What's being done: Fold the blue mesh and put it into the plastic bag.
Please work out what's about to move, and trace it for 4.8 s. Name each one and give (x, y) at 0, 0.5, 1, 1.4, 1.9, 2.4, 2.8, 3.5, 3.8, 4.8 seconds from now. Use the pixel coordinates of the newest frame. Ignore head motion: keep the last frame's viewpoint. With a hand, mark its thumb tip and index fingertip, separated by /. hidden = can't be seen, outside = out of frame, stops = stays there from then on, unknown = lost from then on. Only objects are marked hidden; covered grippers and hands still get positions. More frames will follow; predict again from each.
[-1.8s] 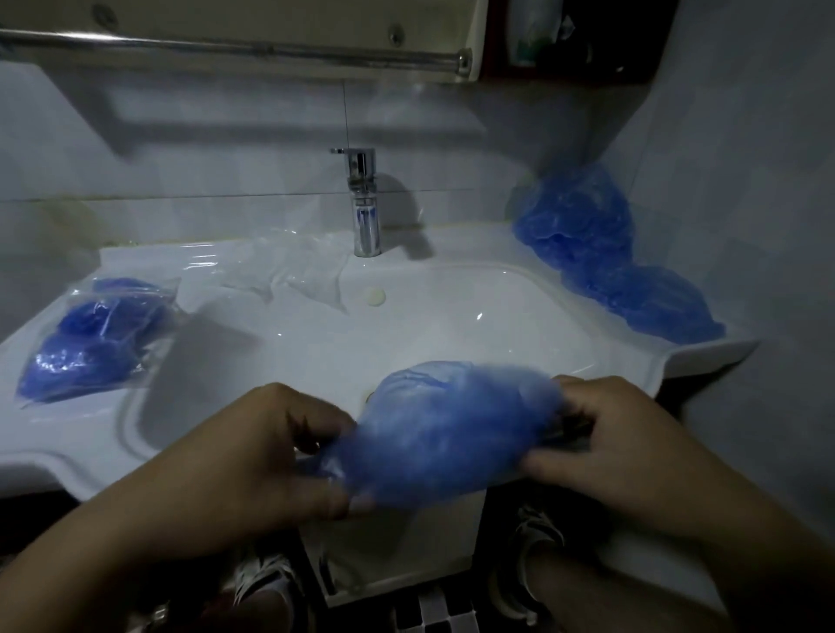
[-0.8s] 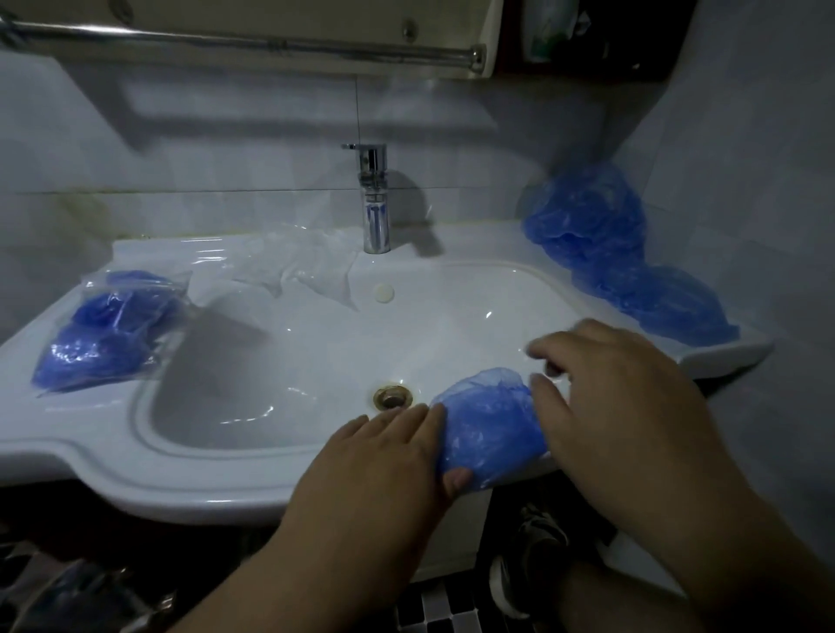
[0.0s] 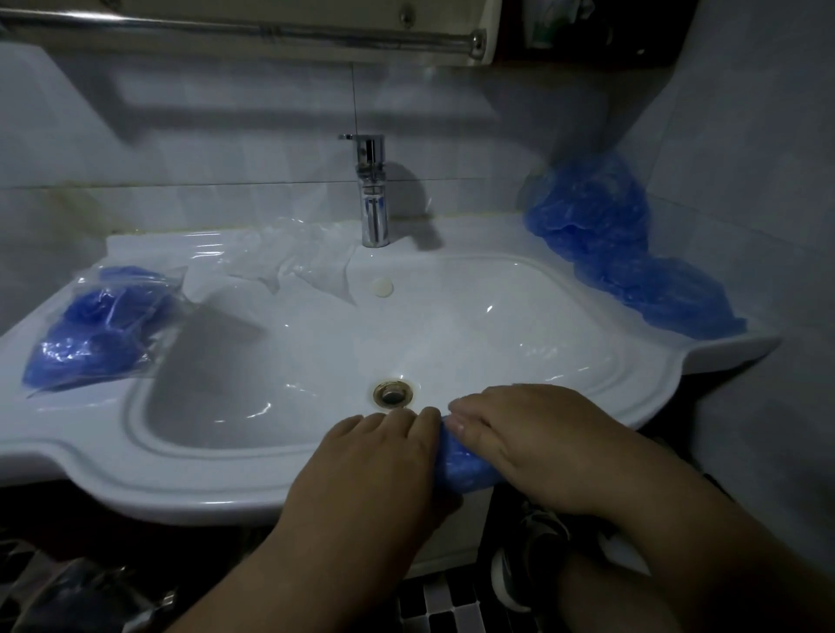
blue plastic mesh cover: (457, 457) (465, 430) (453, 430) (435, 432) (458, 430) (463, 430) (439, 441) (471, 439) (462, 434) (437, 441)
left hand: (471, 494)/(448, 430) (442, 452)/(445, 472) (402, 443)/(401, 436) (377, 418)/(363, 390) (484, 466)/(453, 423) (494, 538)/(469, 394) (465, 522)/(431, 397) (449, 501)/(445, 452) (463, 480)/(453, 436) (385, 428)/(391, 394)
right hand: (441, 421)/(446, 432) (520, 440)/(486, 433) (526, 433)/(509, 415) (512, 370)/(489, 365) (509, 380)/(503, 395) (498, 355)/(500, 363) (447, 470)/(432, 389) (494, 485)/(463, 396) (511, 449)/(491, 436) (480, 404)/(477, 404)

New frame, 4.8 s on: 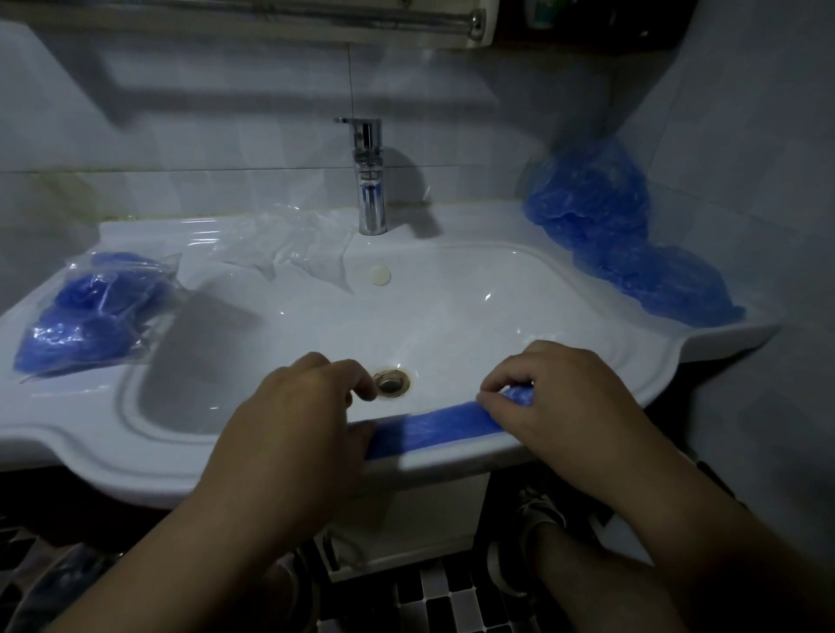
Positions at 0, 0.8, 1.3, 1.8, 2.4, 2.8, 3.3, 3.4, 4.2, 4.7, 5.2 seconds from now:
blue plastic mesh cover: (433, 427) (446, 434) (452, 422) (438, 453) (484, 455) (473, 420) (473, 424) (471, 417) (466, 399) (471, 402) (473, 409)
left hand: (381, 414)/(387, 380) (461, 541)/(466, 387) (422, 512)/(447, 409) (431, 413)/(423, 437) (434, 444)/(448, 453) (512, 452)/(480, 455) (467, 437)/(467, 428) (464, 444)/(467, 443) (488, 447)/(481, 454) (460, 435)/(470, 428) (483, 418)/(480, 436)
right hand: (476, 391)/(474, 390) (457, 483)/(431, 378) (494, 422)/(456, 360) (471, 420)/(454, 419) (496, 485)/(476, 463) (482, 465)/(506, 487) (485, 457)/(485, 454) (491, 444)/(487, 459) (489, 441)/(492, 459) (471, 444)/(474, 440) (478, 429)/(485, 424)

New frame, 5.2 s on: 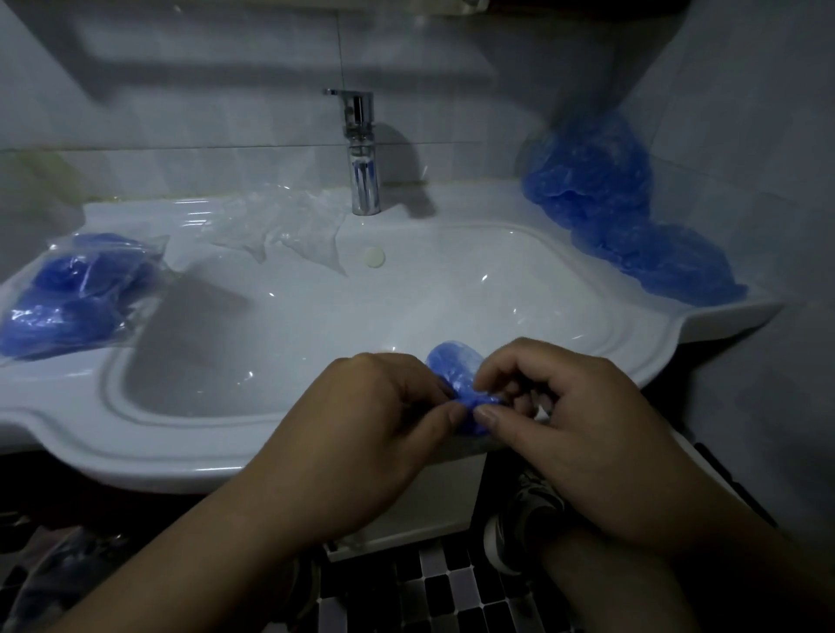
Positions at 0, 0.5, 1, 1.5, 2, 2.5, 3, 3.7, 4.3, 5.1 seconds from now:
blue plastic mesh cover: (465, 389) (462, 387) (453, 391) (455, 403) (444, 409) (453, 403) (439, 302) (459, 292) (485, 284) (442, 319)
clear plastic bag: (308, 228) (308, 228) (308, 228) (308, 228) (308, 228) (308, 228) (308, 228) (320, 220) (411, 274) (418, 321)
left hand: (474, 398)/(472, 417) (488, 439)/(462, 420) (443, 376)/(435, 410) (481, 421)/(465, 403) (443, 376)/(424, 387) (442, 376)/(430, 397) (435, 318)/(436, 321) (308, 258)/(300, 222) (380, 312)/(344, 264) (401, 313)/(395, 322)
right hand: (470, 409)/(477, 404) (459, 434)/(459, 411) (460, 394)/(475, 389) (454, 445)/(452, 420) (448, 384)/(451, 376) (440, 411)/(430, 396) (450, 294)/(438, 300) (466, 282)/(456, 288) (502, 276)/(468, 269) (454, 310)/(429, 304)

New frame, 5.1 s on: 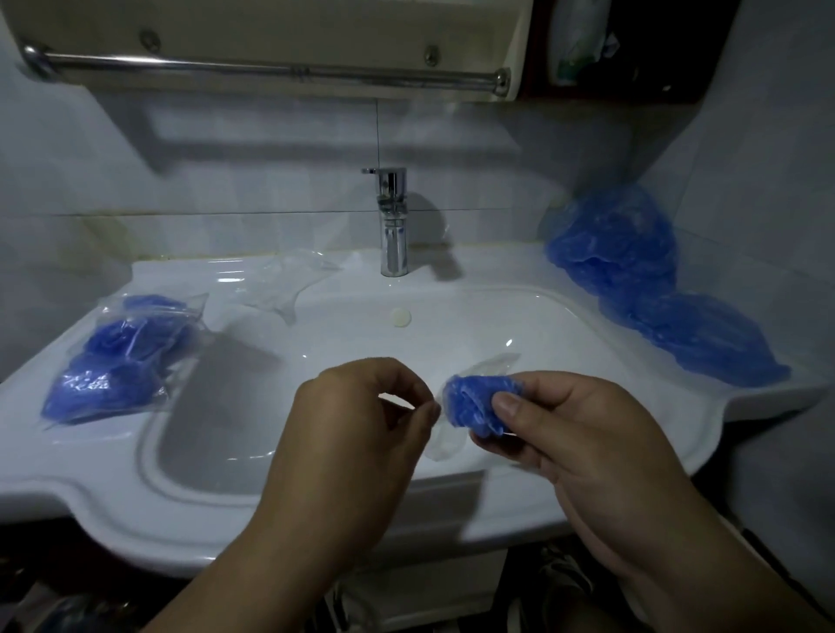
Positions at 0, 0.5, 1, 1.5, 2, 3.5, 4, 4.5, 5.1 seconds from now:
blue plastic mesh cover: (479, 403) (473, 412) (444, 429) (435, 423) (393, 415) (74, 434) stops
clear plastic bag: (457, 407) (447, 402) (463, 421) (464, 429) (441, 423) (102, 432) stops
blue plastic mesh cover: (705, 334) (705, 334) (705, 334) (705, 334) (705, 334) (705, 334) (705, 334) (703, 317) (519, 409)
left hand: (438, 398)/(433, 408) (427, 378)/(412, 405) (513, 435)/(494, 420) (465, 464)/(457, 392) (444, 425)/(436, 414) (84, 372)/(33, 339) (496, 354)/(472, 313) (525, 345)/(508, 320) (459, 385)/(465, 358)
right hand: (493, 398)/(468, 391) (482, 403)/(473, 407) (458, 435)/(464, 427) (444, 416)/(461, 410) (461, 427)/(442, 440) (265, 377)/(244, 368) (617, 351)/(611, 337) (711, 315)/(710, 312) (626, 391)/(633, 326)

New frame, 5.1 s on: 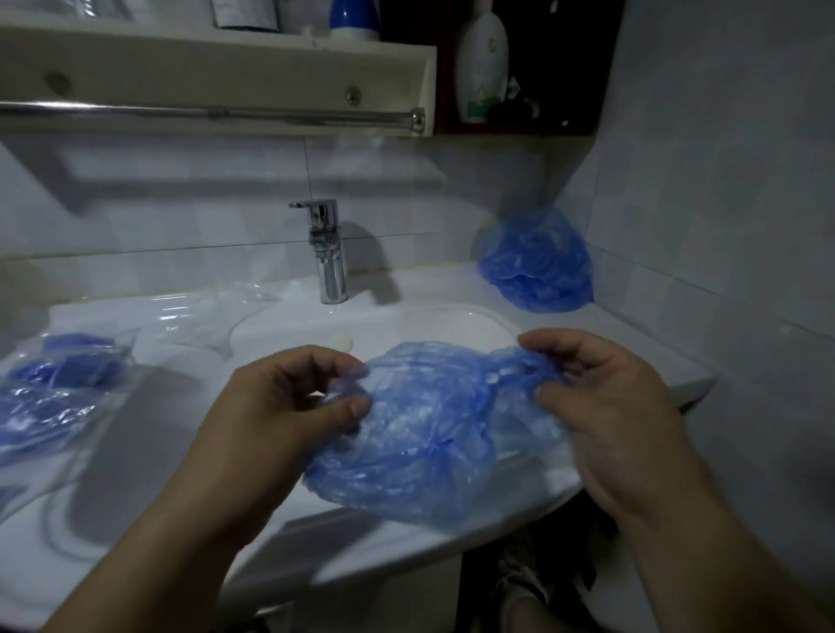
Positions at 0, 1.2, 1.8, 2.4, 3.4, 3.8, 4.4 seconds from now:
blue plastic mesh cover: (428, 428) (380, 454) (442, 377) (408, 530) (408, 513) (413, 522) (403, 530)
left hand: (368, 411)/(374, 384) (288, 330)/(342, 357) (337, 401)/(348, 390) (343, 549)/(351, 545) (436, 526)/(410, 426) (449, 540)/(431, 478) (449, 558)/(416, 483)
right hand: (526, 401)/(521, 343) (451, 459)/(468, 431) (509, 391)/(501, 383) (480, 568)/(474, 532) (457, 432)/(492, 472) (445, 411)/(428, 408) (417, 491)/(413, 480)

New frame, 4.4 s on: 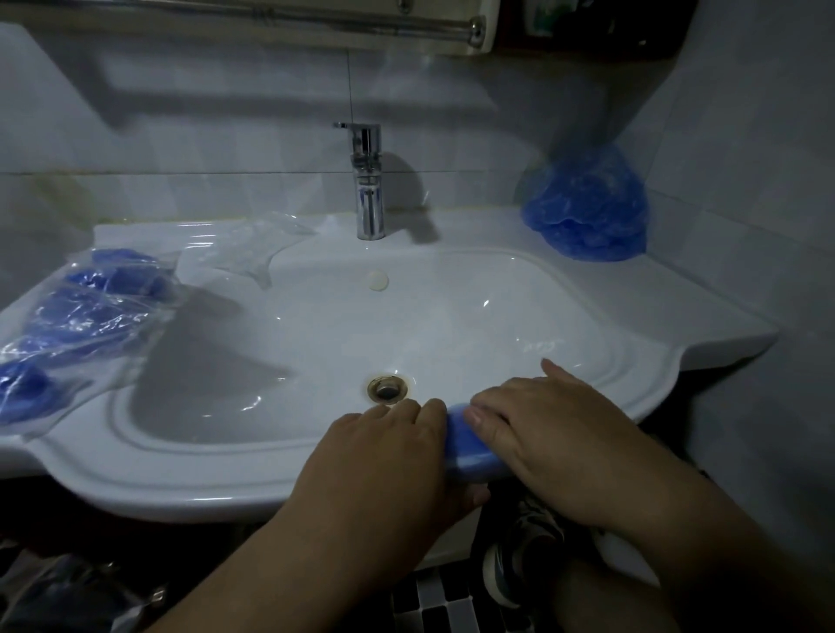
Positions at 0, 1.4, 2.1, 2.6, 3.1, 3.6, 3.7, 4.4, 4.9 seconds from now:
blue plastic mesh cover: (465, 440) (440, 421) (459, 424) (518, 403) (444, 435) (466, 429) (466, 427) (430, 432) (477, 426)
left hand: (498, 477)/(463, 409) (391, 418)/(383, 408) (489, 470)/(446, 358) (450, 500)/(448, 404) (465, 477)/(422, 362) (437, 469)/(441, 455) (431, 447)/(435, 441) (370, 409)/(365, 389) (474, 531)/(475, 390)
right hand: (466, 415)/(458, 407) (500, 385)/(484, 382) (504, 383)/(473, 376) (399, 487)/(382, 377) (457, 481)/(449, 372) (508, 449)/(499, 439) (509, 437)/(503, 439) (486, 397)/(474, 401) (495, 388)/(504, 411)

